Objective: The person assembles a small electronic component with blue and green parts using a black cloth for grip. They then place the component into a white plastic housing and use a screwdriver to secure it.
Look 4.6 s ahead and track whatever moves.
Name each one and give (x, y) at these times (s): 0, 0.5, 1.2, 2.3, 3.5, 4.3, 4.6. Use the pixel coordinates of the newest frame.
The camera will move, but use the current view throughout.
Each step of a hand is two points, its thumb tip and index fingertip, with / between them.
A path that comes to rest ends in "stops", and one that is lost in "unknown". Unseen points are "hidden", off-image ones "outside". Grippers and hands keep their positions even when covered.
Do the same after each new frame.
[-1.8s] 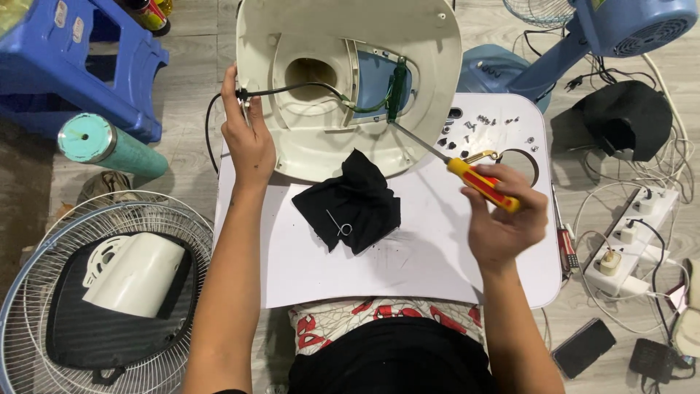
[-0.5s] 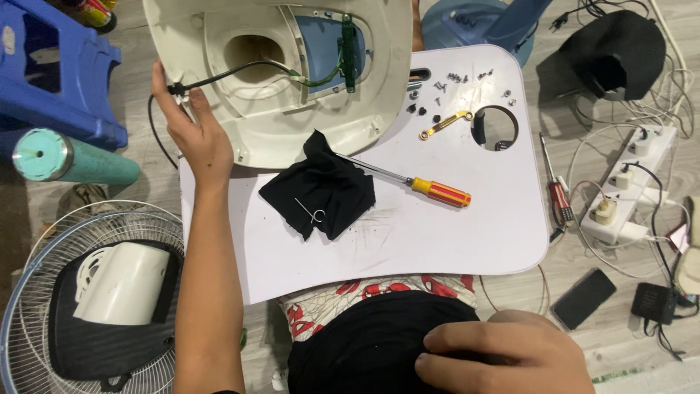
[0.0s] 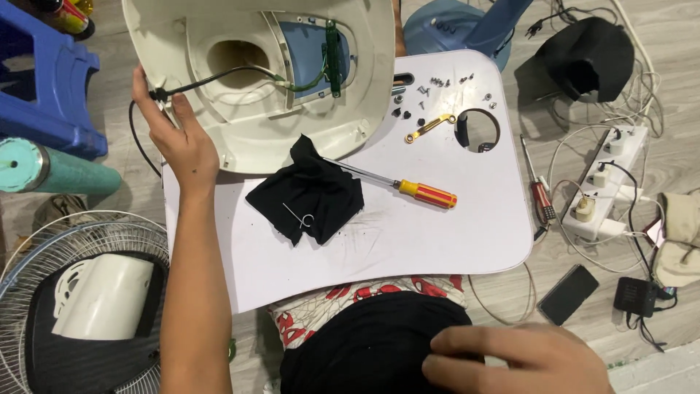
white plastic fan base housing: (266, 66) (267, 68) (267, 57) (261, 48) (259, 51) (263, 43) (270, 39)
left hand: (175, 93)/(139, 66) (173, 95)/(144, 73) (181, 105)/(186, 98) (176, 93)/(143, 74) (174, 89)/(134, 62) (149, 85)/(117, 58) (243, 78)/(234, 52)
right hand: (450, 384)/(434, 368) (581, 269)/(595, 255) (529, 252)/(547, 241) (487, 153)/(505, 152) (564, 135)/(566, 121) (375, 90)/(371, 33) (380, 88)/(375, 35)

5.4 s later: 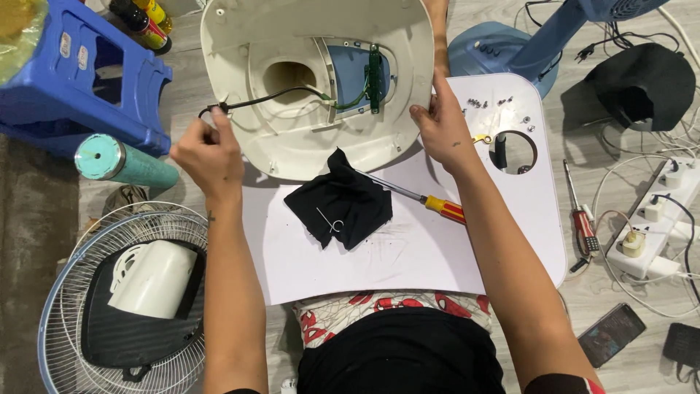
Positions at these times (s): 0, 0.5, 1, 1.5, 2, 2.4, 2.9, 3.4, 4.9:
yellow and red screwdriver: (429, 201) (429, 201) (429, 201) (429, 201) (436, 208) (446, 197) (425, 184) (398, 170) (414, 168)
left hand: (217, 109)/(222, 143) (246, 121)/(238, 111) (254, 128)/(249, 113) (253, 127)/(250, 109) (251, 129)/(250, 113) (253, 127)/(254, 113) (249, 122)/(254, 120) (250, 128)/(254, 118) (253, 126)/(259, 117)
right hand: (415, 115)/(414, 68) (426, 116)/(454, 56) (370, 106)/(383, 48) (381, 149)/(387, 94) (444, 229)/(440, 207) (445, 219)/(447, 193) (423, 201)/(427, 177) (401, 208)/(383, 207) (408, 201)/(411, 216)

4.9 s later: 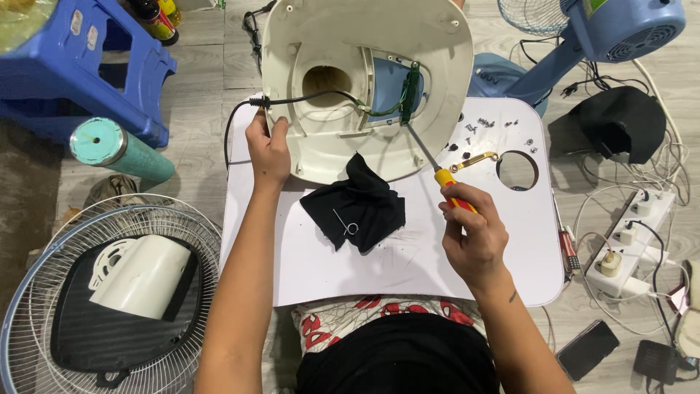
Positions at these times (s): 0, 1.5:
yellow and red screwdriver: (442, 174) (426, 172)
right hand: (443, 202)/(448, 216) (425, 207)/(418, 188)

